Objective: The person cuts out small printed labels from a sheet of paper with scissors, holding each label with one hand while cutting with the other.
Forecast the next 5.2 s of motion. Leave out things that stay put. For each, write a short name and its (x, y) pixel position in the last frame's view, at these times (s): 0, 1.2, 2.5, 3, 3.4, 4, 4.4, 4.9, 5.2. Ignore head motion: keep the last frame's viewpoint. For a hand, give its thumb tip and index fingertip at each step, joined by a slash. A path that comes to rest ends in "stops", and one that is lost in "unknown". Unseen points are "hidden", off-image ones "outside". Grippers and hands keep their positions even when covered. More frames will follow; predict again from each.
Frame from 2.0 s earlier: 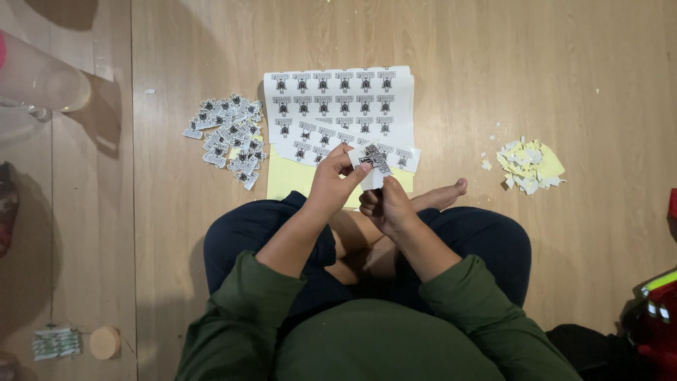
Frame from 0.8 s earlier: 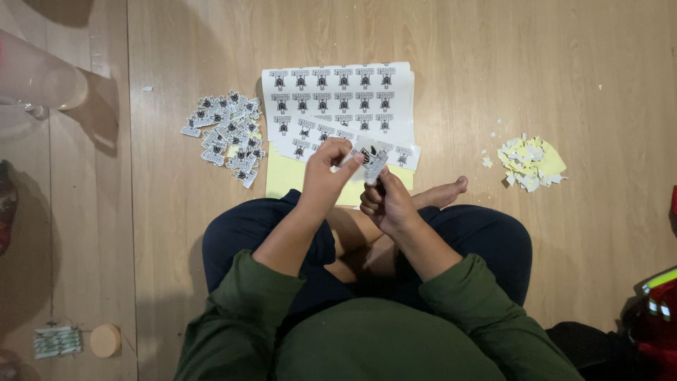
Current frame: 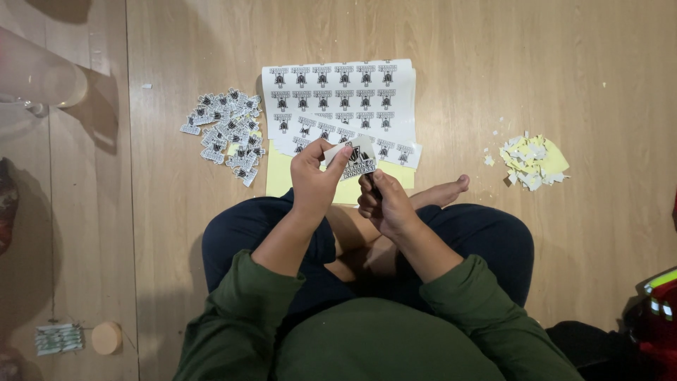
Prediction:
left hand: (350, 149)/(339, 168) (349, 150)/(337, 170) (351, 153)/(338, 174) (355, 157)/(345, 179) (357, 157)/(346, 178) (358, 161)/(347, 182) stops

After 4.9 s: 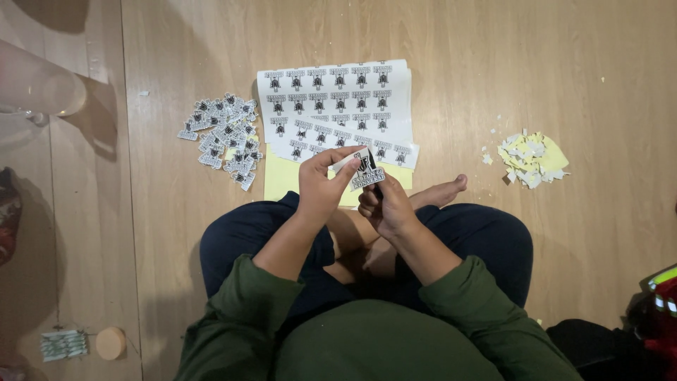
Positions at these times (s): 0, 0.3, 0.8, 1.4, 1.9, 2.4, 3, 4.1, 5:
small printed paper label: (363, 167) (362, 167) (359, 161) (353, 145) (367, 154) (359, 144) (351, 134) (350, 145) (340, 126)
black thread-snip scissors: (377, 185) (377, 175) (393, 143) (402, 131) (396, 129) (416, 118) (372, 141) (372, 148) (367, 146)
left hand: (361, 160)/(345, 180) (361, 161)/(346, 179) (356, 153)/(345, 159) (350, 131)/(344, 135) (370, 149)/(364, 145) (359, 141)/(357, 138) (348, 128)/(349, 131) (347, 142)/(345, 139) (354, 135)/(356, 149)
right hand: (381, 166)/(376, 186) (388, 160)/(380, 185) (399, 135)/(384, 133) (408, 125)/(379, 126) (381, 139)/(380, 146) (397, 123)/(391, 123) (379, 143)/(368, 151) (382, 153)/(372, 161) (378, 153)/(370, 163)

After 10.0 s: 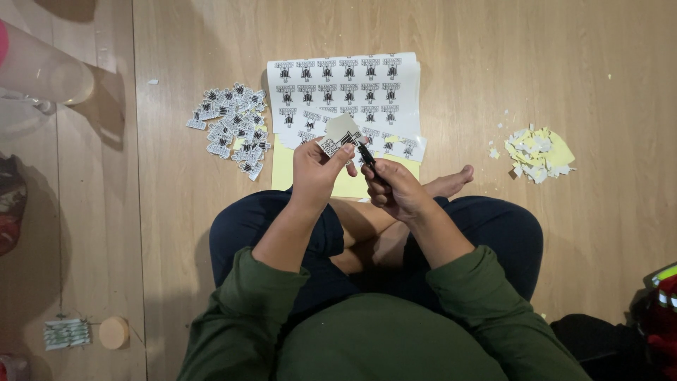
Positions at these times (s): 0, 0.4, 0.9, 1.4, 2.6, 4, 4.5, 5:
small printed paper label: (340, 134) (340, 135) (340, 136) (340, 136) (357, 159) (368, 173) stops
black thread-snip scissors: (369, 160) (369, 161) (368, 160) (368, 160) (374, 161) (377, 193) (374, 197) (373, 197)
left hand: (353, 144)/(351, 155) (351, 146)/(350, 155) (351, 145)/(349, 156) (352, 144)/(351, 155) (353, 147)/(350, 143) (361, 166)/(357, 187) stops
right hand: (381, 160)/(373, 175) (379, 161)/(374, 175) (379, 162)/(373, 176) (379, 162)/(374, 175) (383, 163)/(377, 175) (381, 180)/(374, 187) (379, 177)/(380, 205) (376, 178)/(376, 205)

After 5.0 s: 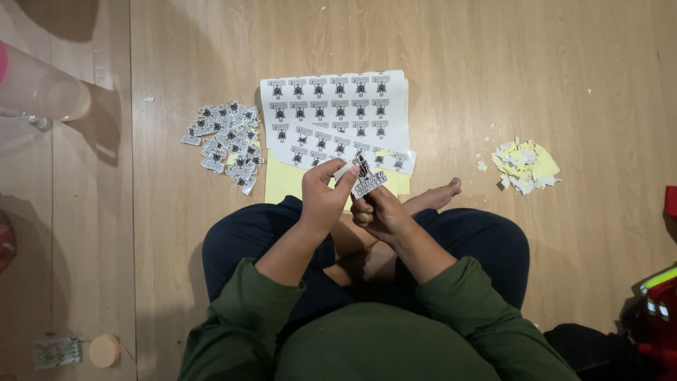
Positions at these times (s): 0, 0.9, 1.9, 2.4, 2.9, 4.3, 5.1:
small printed paper label: (364, 176) (361, 175) (357, 176) (354, 175) (354, 176) (350, 183) (350, 185)
black thread-snip scissors: (369, 197) (368, 197) (369, 191) (371, 189) (372, 188) (370, 181) (380, 167)
left hand: (355, 166)/(353, 187) (355, 164)/(351, 185) (351, 168)/(344, 181) (349, 166)/(341, 179) (351, 169)/(342, 180) (348, 176)/(339, 184) (350, 179)/(341, 184)
right hand: (373, 178)/(373, 205) (371, 180)/(373, 201) (375, 178)/(362, 182) (375, 176)/(366, 184) (376, 176)/(366, 182) (378, 175)/(374, 190) (387, 160)/(373, 169)

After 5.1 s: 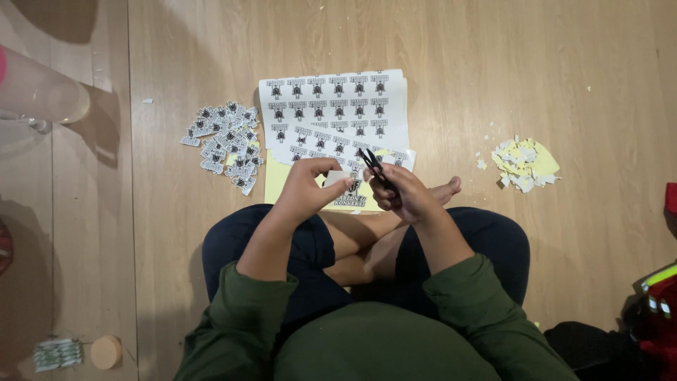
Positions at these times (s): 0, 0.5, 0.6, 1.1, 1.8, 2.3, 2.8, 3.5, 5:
small printed paper label: (348, 189) (354, 180) (361, 180) (362, 157) (336, 146) (340, 147) (341, 151) stops
black thread-snip scissors: (378, 173) (382, 165) (390, 156) (391, 160) (363, 172) (364, 176) (365, 178) (364, 179) (363, 184)
left hand: (348, 184)/(339, 189) (363, 178)/(355, 176) (364, 172)/(354, 169) (364, 162)/(360, 168) (337, 152)/(340, 161) (341, 155)/(339, 171) (343, 156)/(343, 169) (343, 159)/(342, 169) (342, 161)/(334, 170)
right hand: (385, 166)/(371, 174) (365, 177)/(369, 176) (373, 170)/(375, 174) (373, 169)/(378, 177) (371, 178)/(363, 183) (371, 179)/(363, 186) (376, 178)/(366, 190) (376, 179)/(367, 192) (372, 181)/(370, 196)

